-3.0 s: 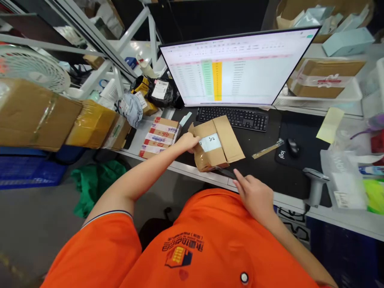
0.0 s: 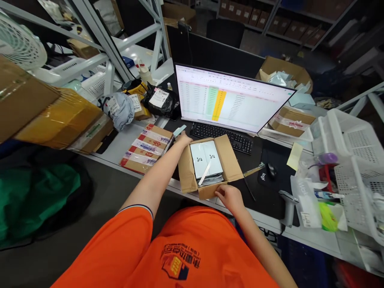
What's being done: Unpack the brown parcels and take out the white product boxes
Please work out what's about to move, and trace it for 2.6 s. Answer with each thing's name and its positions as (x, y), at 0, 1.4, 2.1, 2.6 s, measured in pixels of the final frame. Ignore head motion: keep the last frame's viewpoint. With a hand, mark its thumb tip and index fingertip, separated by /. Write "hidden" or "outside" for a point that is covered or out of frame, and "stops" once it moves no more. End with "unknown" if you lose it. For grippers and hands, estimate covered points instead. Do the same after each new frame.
white product box: (212, 158) (210, 155) (269, 157) hidden
white product box: (199, 161) (199, 161) (199, 161) (207, 159)
left hand: (193, 137)/(189, 128) (192, 175)/(196, 160) (193, 172)/(206, 158) (206, 162)/(217, 154)
right hand: (218, 189)/(218, 190) (211, 171)/(217, 160) (284, 179)/(293, 167) unknown

